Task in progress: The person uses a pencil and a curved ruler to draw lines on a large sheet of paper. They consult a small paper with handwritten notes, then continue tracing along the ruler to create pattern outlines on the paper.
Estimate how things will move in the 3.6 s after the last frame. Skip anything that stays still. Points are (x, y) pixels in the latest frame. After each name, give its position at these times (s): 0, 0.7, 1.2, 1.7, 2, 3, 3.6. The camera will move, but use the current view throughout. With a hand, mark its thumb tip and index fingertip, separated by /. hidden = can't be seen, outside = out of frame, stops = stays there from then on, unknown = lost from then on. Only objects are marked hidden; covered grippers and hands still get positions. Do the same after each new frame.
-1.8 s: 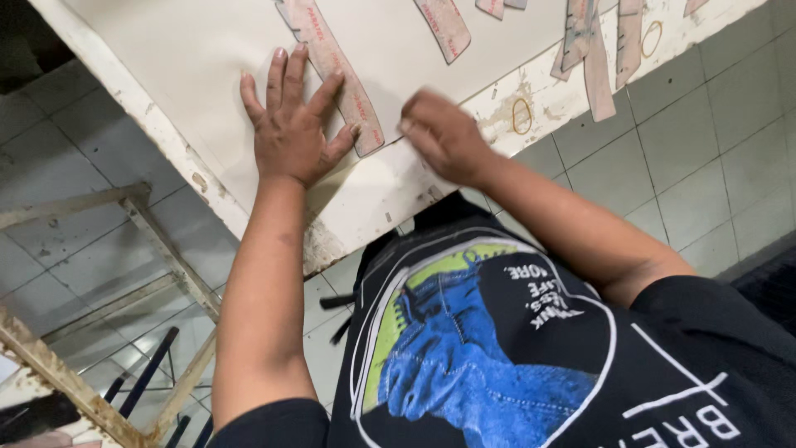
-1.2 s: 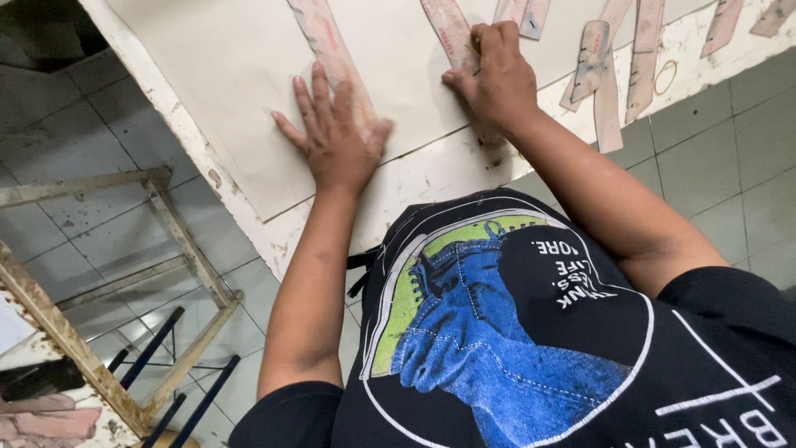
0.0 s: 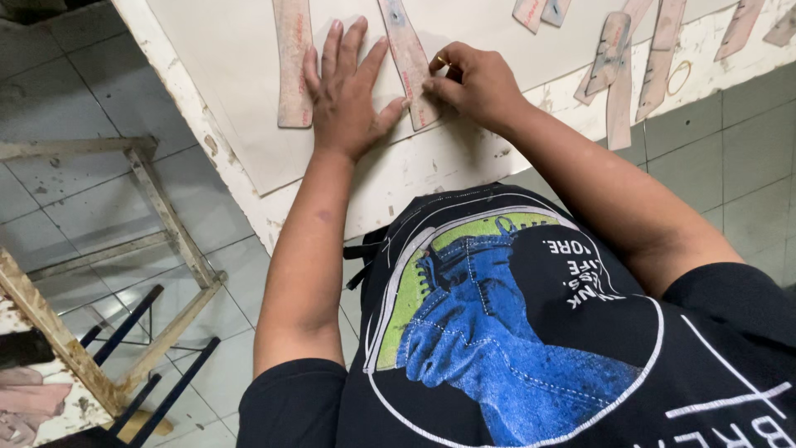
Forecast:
right hand: (429, 85)/(436, 66) (432, 82)/(424, 47) (430, 80)/(421, 43) (433, 81)/(424, 45) (433, 82)/(422, 46) stops

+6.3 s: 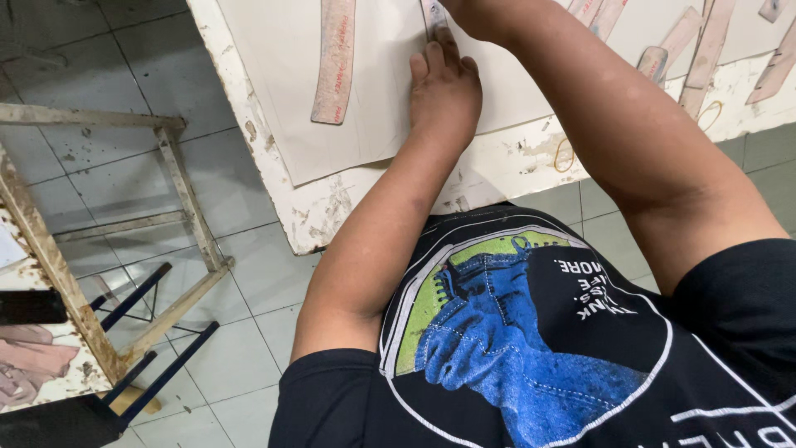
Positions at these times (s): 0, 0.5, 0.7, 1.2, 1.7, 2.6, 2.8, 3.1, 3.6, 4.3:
tapered pink pattern strip with blue smudge: (440, 35) (442, 33) (441, 29) (451, 59) (452, 65) (449, 69) (449, 69) (447, 70) (447, 70) (444, 63)
thin pencil: hidden hidden hidden (476, 72) (482, 123) (474, 128) (468, 130) (458, 135) (448, 136) (438, 91)
left hand: (460, 85)/(456, 61) (453, 94)/(447, 40) (448, 89)/(446, 40) (449, 100)/(445, 53) (447, 110)/(443, 56) (445, 113)/(436, 55) (444, 113)/(437, 56) (442, 109)/(437, 58) (439, 90)/(435, 60) (431, 73)/(439, 55)

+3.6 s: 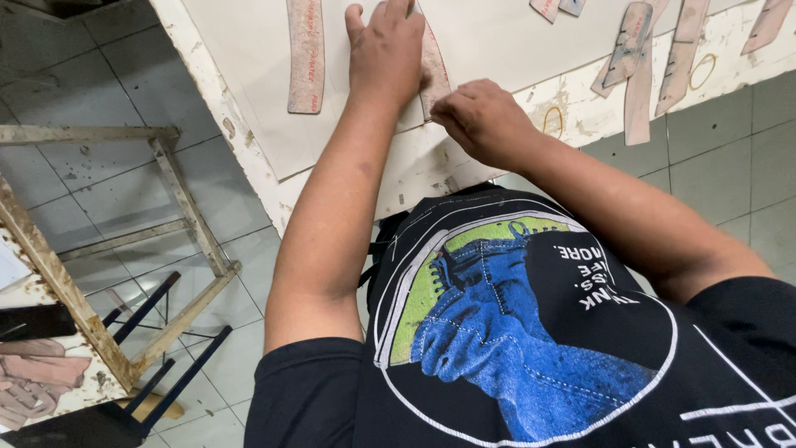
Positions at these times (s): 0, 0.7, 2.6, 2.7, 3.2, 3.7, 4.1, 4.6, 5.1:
tapered pink pattern strip with blue smudge: (429, 47) (425, 39) (422, 29) (422, 30) (424, 33) (400, 35) outside (454, 24) (458, 28)
thin pencil: (434, 117) (419, 69) outside outside outside hidden hidden hidden hidden
left hand: (423, 70)/(416, 38) (412, 52)/(419, 31) (426, 71)/(427, 41) (426, 69)/(428, 43) (425, 68)/(429, 41) (425, 76)/(384, 39) (415, 33)/(414, 28) (454, 82)/(428, 6) (458, 79)/(434, 3)
right hand: (437, 121)/(440, 114) (431, 80)/(431, 73) outside outside outside outside outside (468, 49)/(481, 38) (476, 56)/(476, 27)

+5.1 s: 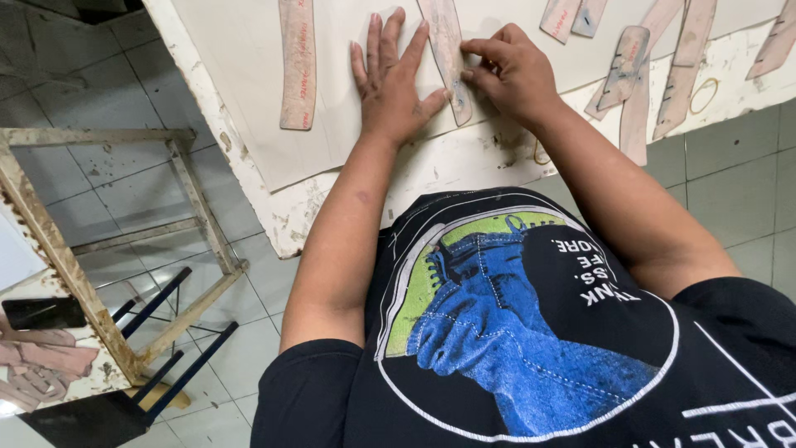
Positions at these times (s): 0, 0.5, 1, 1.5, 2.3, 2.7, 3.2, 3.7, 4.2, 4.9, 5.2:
tapered pink pattern strip with blue smudge: (448, 47) (447, 47) (446, 49) (447, 48) (440, 23) (439, 35) (443, 27) (439, 15) (440, 21) (446, 37) (448, 38)
thin pencil: hidden hidden hidden hidden hidden hidden hidden hidden outside (466, 25) (478, 90)
left hand: (448, 96)/(424, 24) (446, 96)/(424, 24) (447, 93)/(424, 23) (447, 93)/(425, 22) (475, 92)/(455, 51) (472, 75)/(448, 43) (461, 80)/(458, 68) (451, 76)/(455, 66) (450, 69)/(454, 65) (447, 82)/(449, 64) (452, 91)/(450, 65)
right hand: (466, 74)/(466, 47) (465, 76)/(464, 46) (465, 76)/(464, 46) (465, 77)/(464, 45) (437, 44)/(443, 38) (428, 19)/(434, 14) outside outside outside (470, 29)/(472, 25) (483, 89)/(482, 85)

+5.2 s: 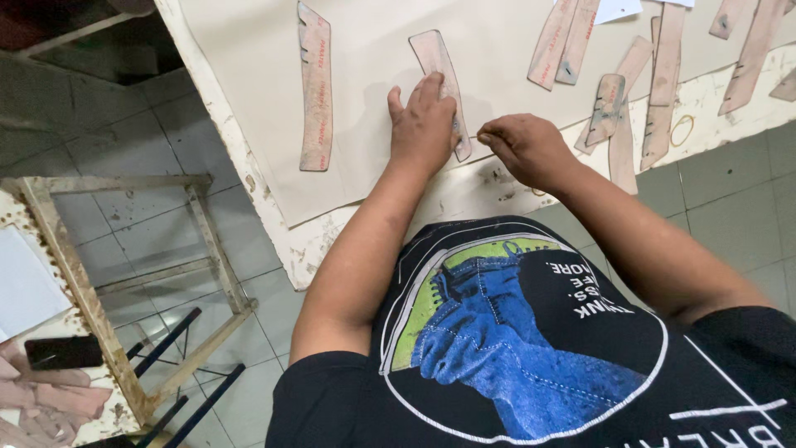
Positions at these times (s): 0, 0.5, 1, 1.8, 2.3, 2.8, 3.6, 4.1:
thin pencil: (478, 136) (481, 147) (469, 162) (458, 135) (467, 135) (476, 136) (460, 125) (470, 137)
left hand: (455, 137)/(452, 116) (455, 139)/(451, 113) (455, 142)/(453, 110) (448, 123)/(448, 104) (435, 93)/(444, 95) (447, 122)/(444, 98) stops
right hand: (482, 135)/(482, 132) (485, 153)/(487, 150) (472, 168)/(475, 161) (461, 144)/(466, 141) (445, 95)/(442, 91) (478, 139)/(482, 136) (467, 126)/(467, 122) (475, 137)/(475, 130)

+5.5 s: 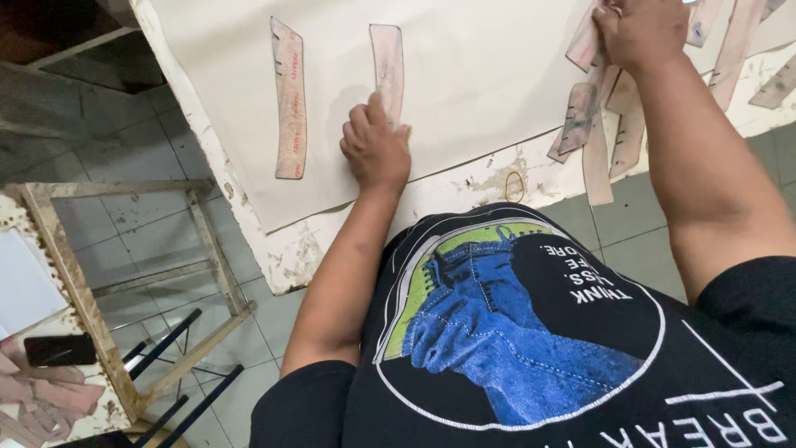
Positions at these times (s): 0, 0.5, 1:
tapered pink pattern strip with blue smudge: (389, 90) (441, 123) (453, 95)
left hand: (407, 134)/(377, 97) (419, 108)/(421, 107) (435, 138)/(425, 107)

